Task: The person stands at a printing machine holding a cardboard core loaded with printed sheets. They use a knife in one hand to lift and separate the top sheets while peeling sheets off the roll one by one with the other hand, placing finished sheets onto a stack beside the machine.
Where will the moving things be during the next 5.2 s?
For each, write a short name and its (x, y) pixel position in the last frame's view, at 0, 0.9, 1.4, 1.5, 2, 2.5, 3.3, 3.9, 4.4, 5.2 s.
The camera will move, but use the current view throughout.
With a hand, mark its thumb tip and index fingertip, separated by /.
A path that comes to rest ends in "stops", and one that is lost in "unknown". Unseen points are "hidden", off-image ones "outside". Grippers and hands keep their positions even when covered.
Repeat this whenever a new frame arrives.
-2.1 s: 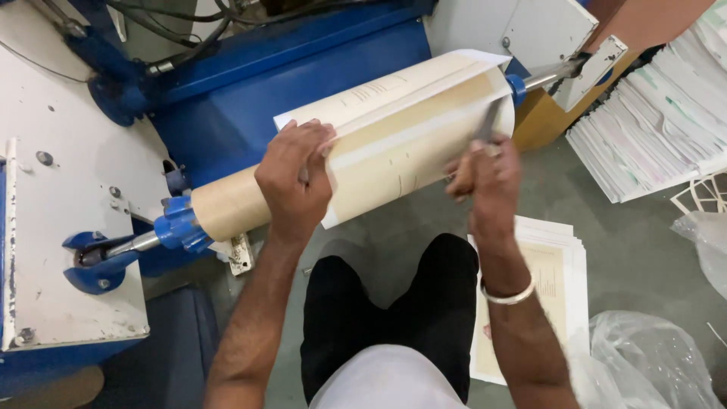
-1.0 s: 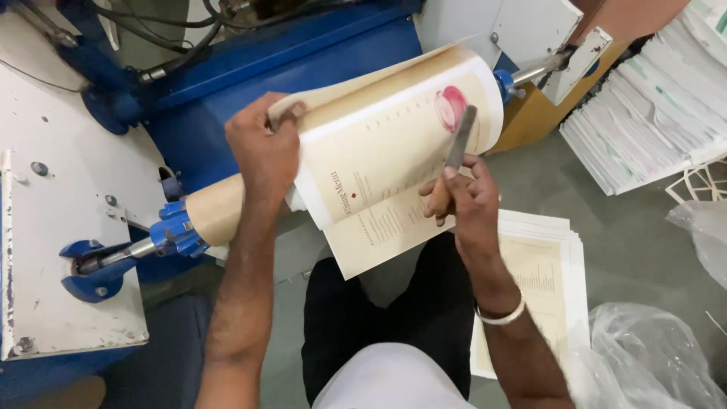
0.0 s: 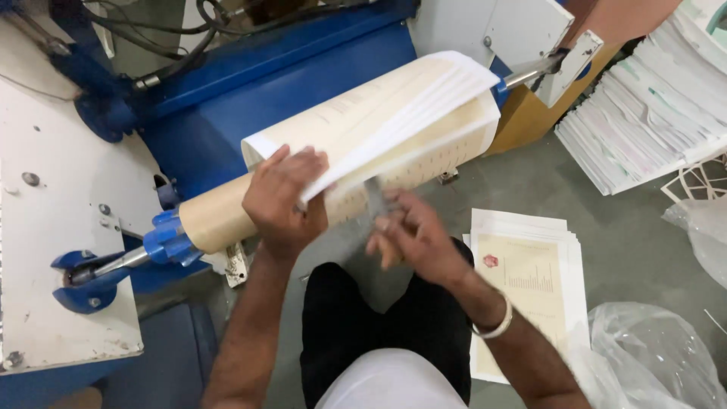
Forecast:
wooden-handled knife: (381, 216) (389, 199) (364, 213) (386, 203) (421, 160) (470, 140) (395, 192) (473, 137) (439, 156) (464, 145)
bunch of cream printed sheets: (373, 116) (360, 113) (360, 111) (362, 118) (359, 110) (356, 91) (355, 115) (356, 102) (352, 76) (355, 92)
roll of printed sheets on cardboard core: (346, 173) (343, 165) (343, 163) (343, 170) (344, 167) (340, 160) (343, 169) (345, 164) (340, 155) (338, 164)
left hand: (316, 161)/(318, 150) (306, 169)/(319, 157) (312, 163)/(313, 155) (313, 157)/(303, 146) (302, 150)/(308, 143) (290, 122)/(293, 113) (304, 158)/(310, 145) (294, 134)/(297, 122) (285, 113)/(284, 105) (291, 125)/(285, 112)
right hand: (397, 196)/(391, 182) (386, 212)/(375, 199) (368, 217)/(359, 203) (387, 205)/(379, 194) (427, 155)/(421, 150) (466, 139)/(459, 131) (405, 182)/(399, 173) (463, 140)/(461, 134) (429, 168)/(426, 161) (456, 151)/(454, 144)

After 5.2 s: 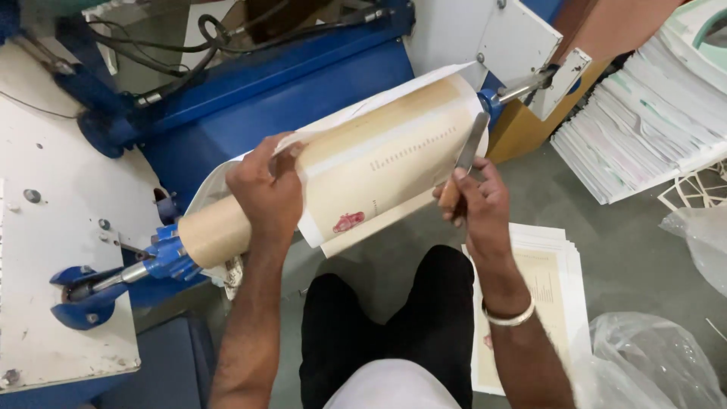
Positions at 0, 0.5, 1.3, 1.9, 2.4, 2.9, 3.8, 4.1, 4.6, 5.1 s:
wooden-handled knife: (465, 161) (439, 175) (475, 157) (461, 160) (435, 174) (397, 223) (466, 159) (386, 242) (387, 230) (432, 191)
bunch of cream printed sheets: (358, 110) (364, 96) (360, 111) (360, 107) (360, 98) (351, 139) (360, 113) (361, 152) (352, 146) (353, 147)
left hand: (296, 141)/(290, 129) (290, 139)/(293, 122) (299, 148)/(302, 136) (289, 145)/(291, 135) (288, 136)/(289, 126) (312, 187)/(315, 168) (291, 147)/(295, 135) (325, 207)/(329, 196) (315, 192)/(319, 173) (320, 210)/(328, 192)
right hand: (457, 167)/(454, 160) (425, 195)/(420, 186) (458, 169)/(456, 162) (453, 166)/(449, 159) (426, 191)/(422, 180) (399, 222)/(389, 208) (455, 164)/(453, 160) (381, 238)/(373, 229) (398, 213)/(393, 202) (416, 213)/(412, 212)

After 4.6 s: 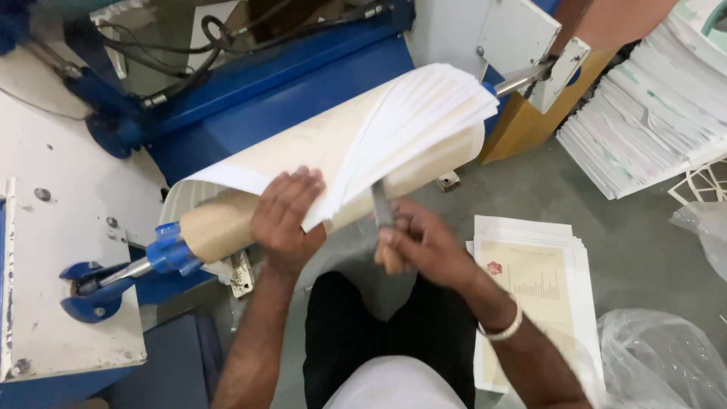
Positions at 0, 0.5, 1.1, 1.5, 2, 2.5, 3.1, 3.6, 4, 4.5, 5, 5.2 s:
wooden-handled knife: (385, 225) (430, 186) (346, 233) (416, 214) (550, 171) (466, 157) (447, 168) (412, 191) (399, 201) (469, 141) (445, 173) (427, 171)
bunch of cream printed sheets: (346, 142) (347, 143) (346, 138) (343, 144) (341, 145) (346, 118) (344, 109) (354, 116) (342, 138) (349, 110) (353, 104) (340, 131)
left hand: (312, 188)/(315, 170) (316, 206)/(324, 188) (306, 197)/(318, 186) (303, 201)/(318, 188) (327, 219)/(328, 198) (284, 149)/(287, 137) (277, 139)/(274, 126) (290, 163)/(291, 146) (303, 182)/(309, 169) (286, 152)/(291, 138) (288, 136)/(285, 123) (296, 173)/(304, 156)
right hand: (395, 208)/(391, 197) (415, 208)/(411, 207) (360, 235)/(350, 234) (426, 214)/(420, 211) (535, 173)/(531, 171) (460, 157)/(455, 155) (443, 168)/(440, 160) (411, 201)/(406, 191) (412, 183)/(411, 170) (454, 161)/(453, 154) (436, 177)/(434, 166) (434, 169)/(429, 159)

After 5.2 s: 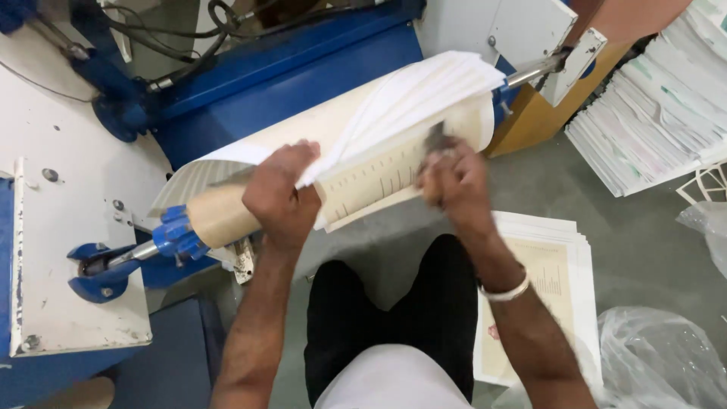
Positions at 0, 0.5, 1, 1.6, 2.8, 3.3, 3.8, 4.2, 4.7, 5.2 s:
wooden-handled knife: (433, 162) (476, 145) (452, 157) (459, 157) (456, 160) (438, 167) (416, 188) (382, 227) (460, 141) (417, 220)
bunch of cream printed sheets: (346, 119) (353, 105) (360, 89) (359, 94) (359, 99) (362, 97) (359, 127) (355, 134) (345, 112) (346, 147)
roll of printed sheets on cardboard core: (349, 168) (345, 162) (345, 161) (344, 161) (343, 165) (345, 165) (343, 179) (342, 176) (343, 165) (311, 172)
left hand: (301, 161)/(310, 144) (294, 144)/(300, 127) (291, 127)/(290, 117) (292, 128)/(293, 115) (295, 131)/(292, 118) (301, 146)/(301, 128) (310, 164)/(313, 151) (312, 189)/(324, 171) (300, 143)/(304, 132) (324, 184)/(318, 166)
right hand: (440, 161)/(436, 151) (459, 154)/(457, 146) (446, 163)/(445, 155) (447, 162)/(445, 153) (444, 161)/(442, 152) (422, 185)/(419, 173) (410, 200)/(403, 189) (386, 219)/(376, 207) (445, 155)/(441, 154) (389, 235)/(396, 216)

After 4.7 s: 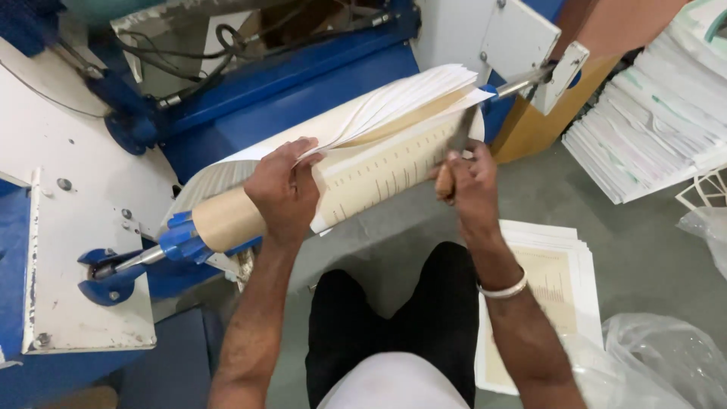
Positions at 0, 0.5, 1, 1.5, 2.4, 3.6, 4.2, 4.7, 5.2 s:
wooden-handled knife: (457, 152) (417, 227) (469, 288) (557, 317) hidden (466, 188) (366, 223) (462, 151) (451, 176)
bunch of cream printed sheets: (346, 123) (350, 152) (319, 194) (437, 192) (561, 309) (543, 318) stops
roll of printed sheets on cardboard core: (346, 176) (316, 183) (316, 183) (316, 183) (316, 183) (345, 175) (346, 180) stops
left hand: (306, 154)/(310, 143) (328, 192)/(323, 174) (321, 342)/(309, 317) (406, 250)/(391, 233) (488, 232)/(485, 200) (338, 162)/(315, 130) (314, 181)/(318, 169) (308, 167)/(310, 157) (298, 151)/(304, 142)
right hand: (443, 165)/(439, 164) (390, 241)/(397, 224) (408, 276)/(421, 247) (516, 329)/(509, 303) (555, 374)/(567, 384) (473, 197)/(462, 196) (372, 236)/(365, 226) (446, 162)/(440, 155) (444, 178)/(441, 171)

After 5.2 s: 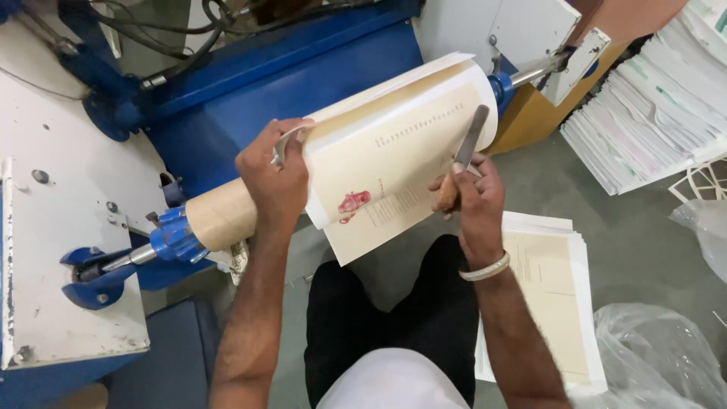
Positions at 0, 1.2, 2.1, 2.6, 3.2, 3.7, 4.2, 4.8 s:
wooden-handled knife: (463, 159) (466, 156) (398, 197) (388, 203) (456, 181) (372, 224) (454, 147) (453, 149)
bunch of cream printed sheets: (381, 95) (380, 95) (389, 110) (365, 131) (366, 96) (377, 119) (371, 99) (376, 103)
roll of printed sheets on cardboard core: (350, 167) (349, 166) (349, 161) (342, 185) (335, 168) (348, 167) (352, 161) (354, 162)
left hand: (298, 129)/(306, 119) (301, 139)/(306, 128) (318, 157)/(324, 149) (308, 184)/(314, 171) (299, 132)/(314, 129) (334, 177)/(334, 163) (306, 142)/(315, 130) (313, 143)/(321, 135)
right hand: (457, 161)/(453, 153) (454, 160)/(451, 155) (398, 205)/(386, 194) (391, 219)/(384, 200) (449, 191)/(451, 181) (393, 209)/(385, 202) (439, 162)/(433, 155) (437, 161)/(432, 171)

